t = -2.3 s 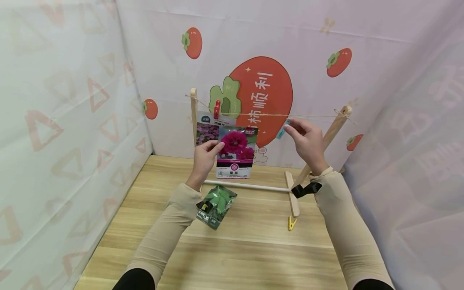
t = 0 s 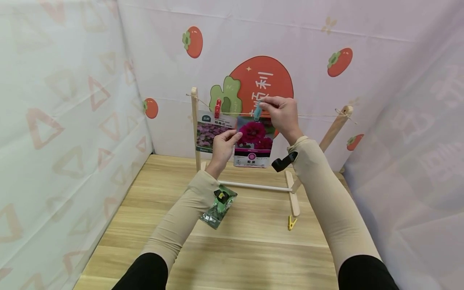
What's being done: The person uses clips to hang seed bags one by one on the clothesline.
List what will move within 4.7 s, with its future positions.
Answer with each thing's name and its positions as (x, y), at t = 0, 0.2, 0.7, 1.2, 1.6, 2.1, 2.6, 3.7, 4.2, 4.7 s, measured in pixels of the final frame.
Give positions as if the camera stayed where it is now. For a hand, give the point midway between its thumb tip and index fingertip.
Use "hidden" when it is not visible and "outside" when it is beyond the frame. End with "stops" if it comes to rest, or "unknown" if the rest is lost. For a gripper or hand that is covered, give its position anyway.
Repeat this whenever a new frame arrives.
left hand: (242, 132) (242, 132) (242, 135) (238, 136) (234, 138) (232, 143) (232, 150) (231, 160) (231, 166) (231, 168)
right hand: (260, 100) (259, 104) (256, 107) (258, 113) (259, 119) (266, 132) (268, 145) (274, 159) (275, 169) (278, 174)

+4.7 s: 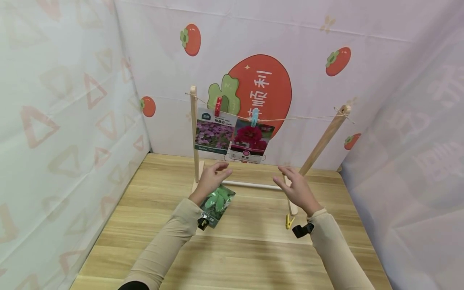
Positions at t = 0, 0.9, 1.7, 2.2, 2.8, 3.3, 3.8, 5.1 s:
green leaf seed bag: (216, 205) (216, 205) (216, 205) (216, 206) (217, 205) (216, 214) (214, 215) (218, 223)
left hand: (230, 167) (226, 174) (225, 185) (224, 193) (222, 199) (221, 210) (218, 207) (213, 211)
right hand: (277, 173) (279, 186) (283, 202) (286, 213) (286, 222) (287, 230) stops

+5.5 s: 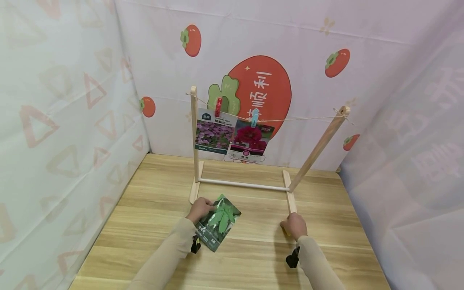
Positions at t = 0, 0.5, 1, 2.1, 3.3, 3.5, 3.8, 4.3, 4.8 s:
green leaf seed bag: (218, 222) (220, 217) (222, 212) (226, 201) (227, 198) (228, 198) (229, 197) (231, 194) (232, 191)
yellow clip: (284, 227) (284, 223) (286, 215) (288, 202) (286, 197) (286, 197) (286, 196) (287, 192) (287, 187)
left hand: (214, 210) (216, 206) (217, 201) (219, 190) (220, 186) (221, 187) (222, 186) (223, 183) (225, 180)
right hand: (286, 228) (285, 221) (286, 217) (286, 204) (285, 195) (285, 195) (285, 194) (287, 189) (288, 184)

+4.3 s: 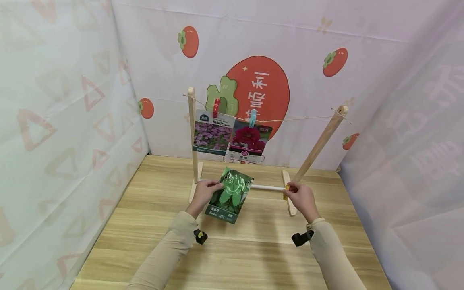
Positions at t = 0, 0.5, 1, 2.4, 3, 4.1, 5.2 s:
green leaf seed bag: (230, 195) (231, 192) (234, 188) (242, 178) (248, 174) (267, 167) (289, 157)
yellow clip: (286, 192) (287, 187) (286, 183) (292, 165) (295, 156) (299, 128) (294, 111)
left hand: (222, 184) (224, 181) (226, 177) (232, 168) (237, 163) (256, 157) (277, 152)
right hand: (286, 189) (288, 184) (287, 179) (293, 162) (298, 152) (302, 124) (298, 102)

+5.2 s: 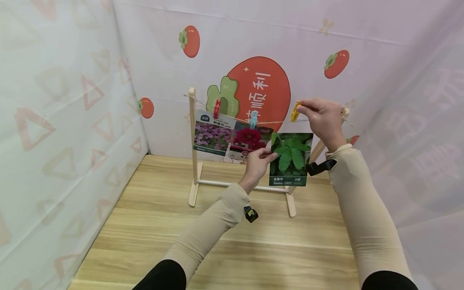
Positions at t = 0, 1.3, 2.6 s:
yellow clip: (296, 112) (297, 122) (297, 123)
right hand: (299, 104) (299, 113) (299, 115)

